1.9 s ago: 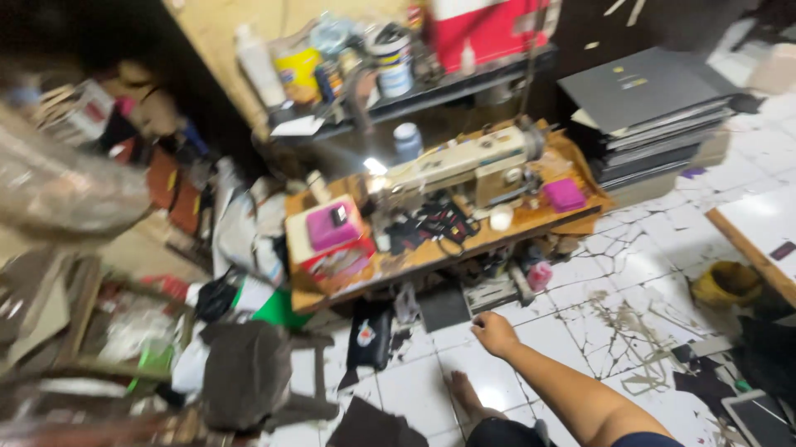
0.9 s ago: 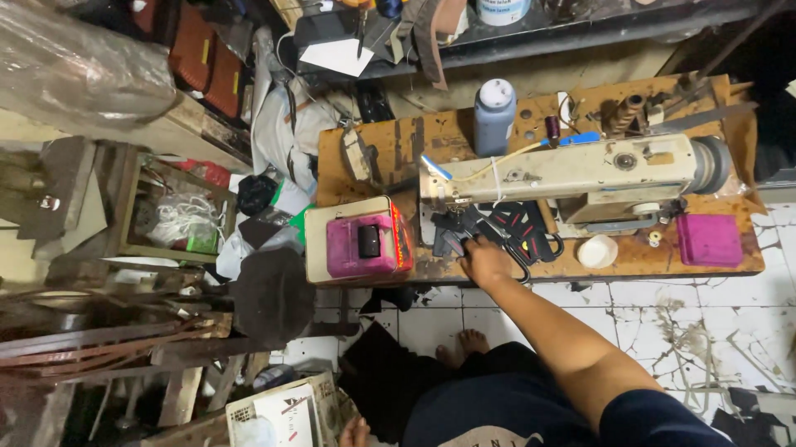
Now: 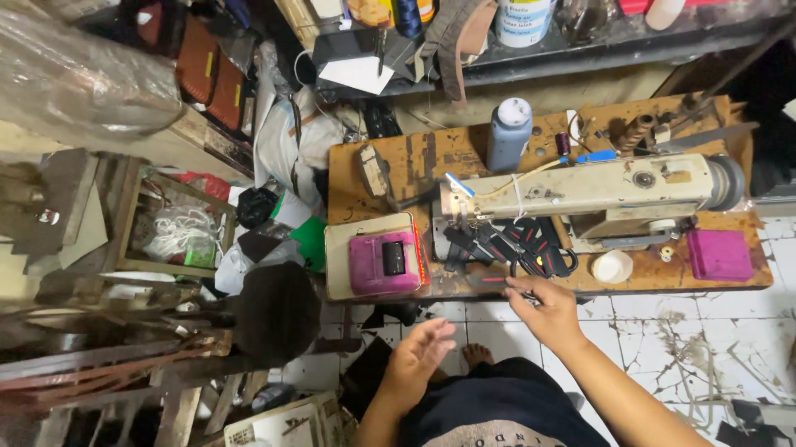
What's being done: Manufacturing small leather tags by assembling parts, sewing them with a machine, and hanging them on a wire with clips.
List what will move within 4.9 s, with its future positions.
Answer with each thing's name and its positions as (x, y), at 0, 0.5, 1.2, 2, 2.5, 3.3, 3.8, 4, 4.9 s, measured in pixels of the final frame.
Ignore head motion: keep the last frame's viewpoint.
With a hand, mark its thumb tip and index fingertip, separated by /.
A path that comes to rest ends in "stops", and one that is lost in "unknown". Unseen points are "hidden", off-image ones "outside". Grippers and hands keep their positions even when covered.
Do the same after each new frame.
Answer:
black leather tag with red lettering: (488, 279) (445, 308) (417, 314) (413, 272) (397, 259) (398, 252) (401, 250) (399, 247) (386, 249)
left hand: (443, 345)/(445, 323) (432, 323)/(429, 302) (401, 328)/(399, 309) (363, 253)/(369, 244) (389, 245)/(394, 236) (389, 247)/(393, 242) (393, 245)/(395, 241) (390, 245)/(393, 239) (367, 251)/(369, 244)
right hand: (509, 292)/(509, 283) (457, 305)/(448, 296) (422, 326)/(416, 315) (418, 290)/(425, 289) (399, 258)/(401, 253) stops

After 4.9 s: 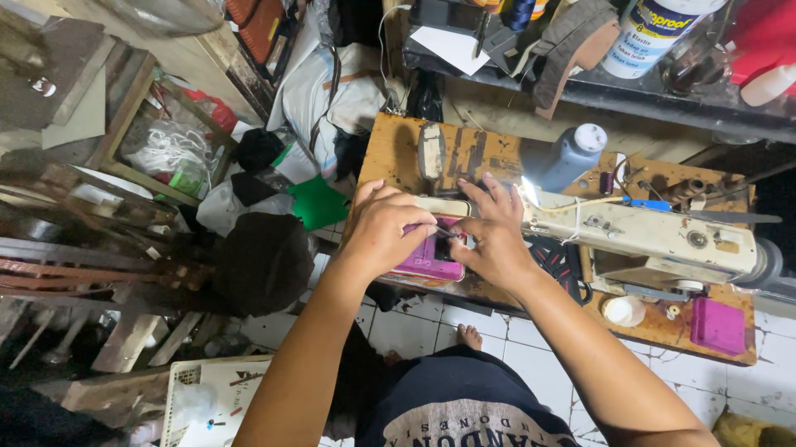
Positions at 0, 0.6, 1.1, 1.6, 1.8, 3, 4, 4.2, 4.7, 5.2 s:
black leather tag with red lettering: (445, 232) (450, 237) (460, 239) (462, 237) (463, 237) (454, 232) (441, 235) (442, 237) (459, 240) (460, 239)
left hand: (429, 229)/(433, 223) (428, 236)/(430, 231) (437, 239)/(438, 234) (437, 239)/(437, 233) (437, 239)/(437, 233) (456, 242)/(455, 229) (427, 238)/(426, 230) (427, 239)/(427, 232) (440, 245)/(439, 239) (446, 245)/(445, 239)
right hand: (454, 244)/(456, 236) (463, 249)/(464, 240) (470, 248)/(474, 243) (466, 244)/(470, 232) (457, 250)/(464, 227) (452, 246)/(460, 236) (451, 248)/(455, 238) (453, 250)/(457, 239) (469, 253)/(472, 240) (469, 250)/(473, 237)

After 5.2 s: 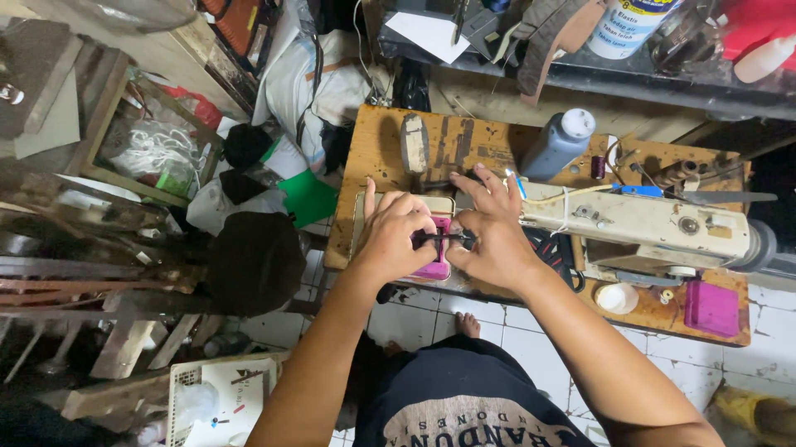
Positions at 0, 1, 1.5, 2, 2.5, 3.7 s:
black leather tag with red lettering: (444, 237) (450, 235) (468, 232) (456, 265) (449, 276) (403, 259)
left hand: (431, 244)/(429, 238) (445, 244)/(443, 235) (470, 235)/(468, 220) (464, 256)/(469, 241) (454, 268)/(458, 254) (406, 246)/(403, 239)
right hand: (454, 249)/(457, 235) (450, 247)/(455, 231) (472, 257)/(479, 244) (491, 314)/(504, 209) (489, 327)/(495, 221) (466, 292)/(473, 263)

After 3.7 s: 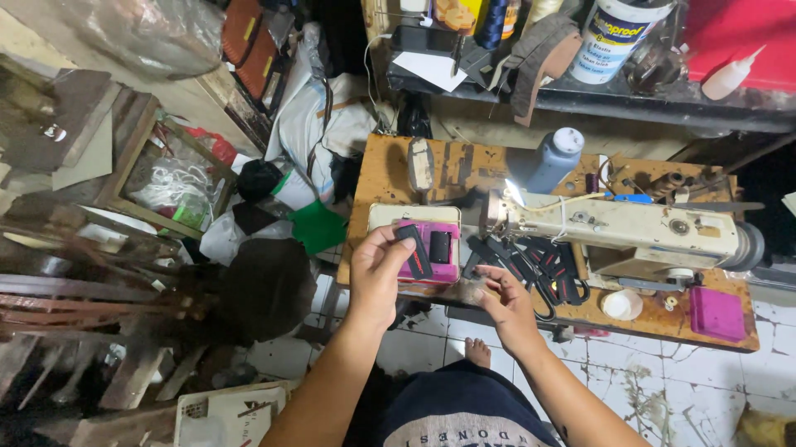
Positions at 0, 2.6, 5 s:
black leather tag with red lettering: (414, 252) (477, 350) hidden
left hand: (416, 240)/(414, 235) (349, 391)/(341, 385) unknown
right hand: (473, 293)/(479, 266) (471, 365)/(485, 360) unknown

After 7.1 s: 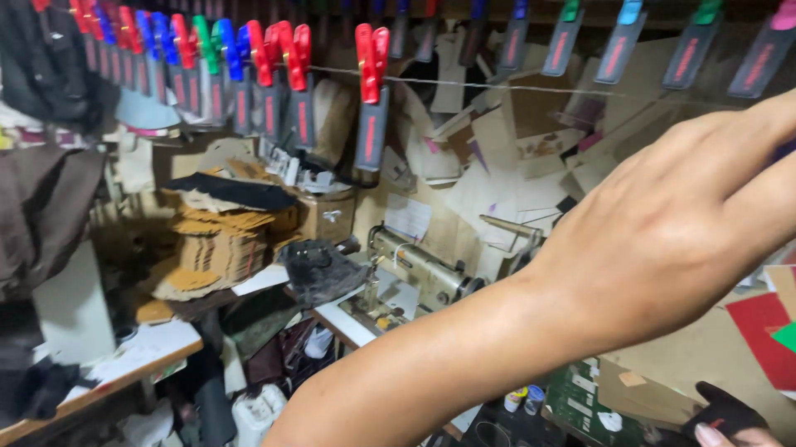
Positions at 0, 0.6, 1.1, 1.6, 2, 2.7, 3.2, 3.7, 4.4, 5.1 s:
black leather tag with red lettering: hidden hidden (633, 350) (619, 241) (622, 207) (620, 191) (623, 192) (623, 190) (494, 164) (437, 152)
blue clothespin: (786, 149) (724, 162) (711, 101) (647, 137) (635, 145) (634, 152) (631, 147) (643, 126) (498, 99) (439, 84)
left hand: (765, 209)/outside (738, 185)/(741, 99) (740, 137)/(757, 46) (721, 92)/(716, 87) (713, 91)/(714, 96) (702, 106)/(708, 93) (692, 111)/(708, 82) (707, 125)/(725, 22) unknown

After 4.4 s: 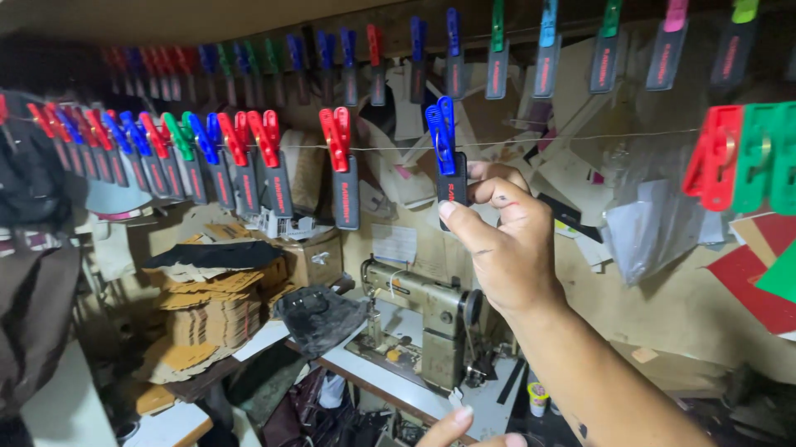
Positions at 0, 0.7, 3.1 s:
black leather tag with red lettering: (453, 189) (400, 188) hidden
blue clothespin: (442, 134) (391, 130) hidden
right hand: (448, 206)/(461, 215) (394, 203)/(406, 211) outside

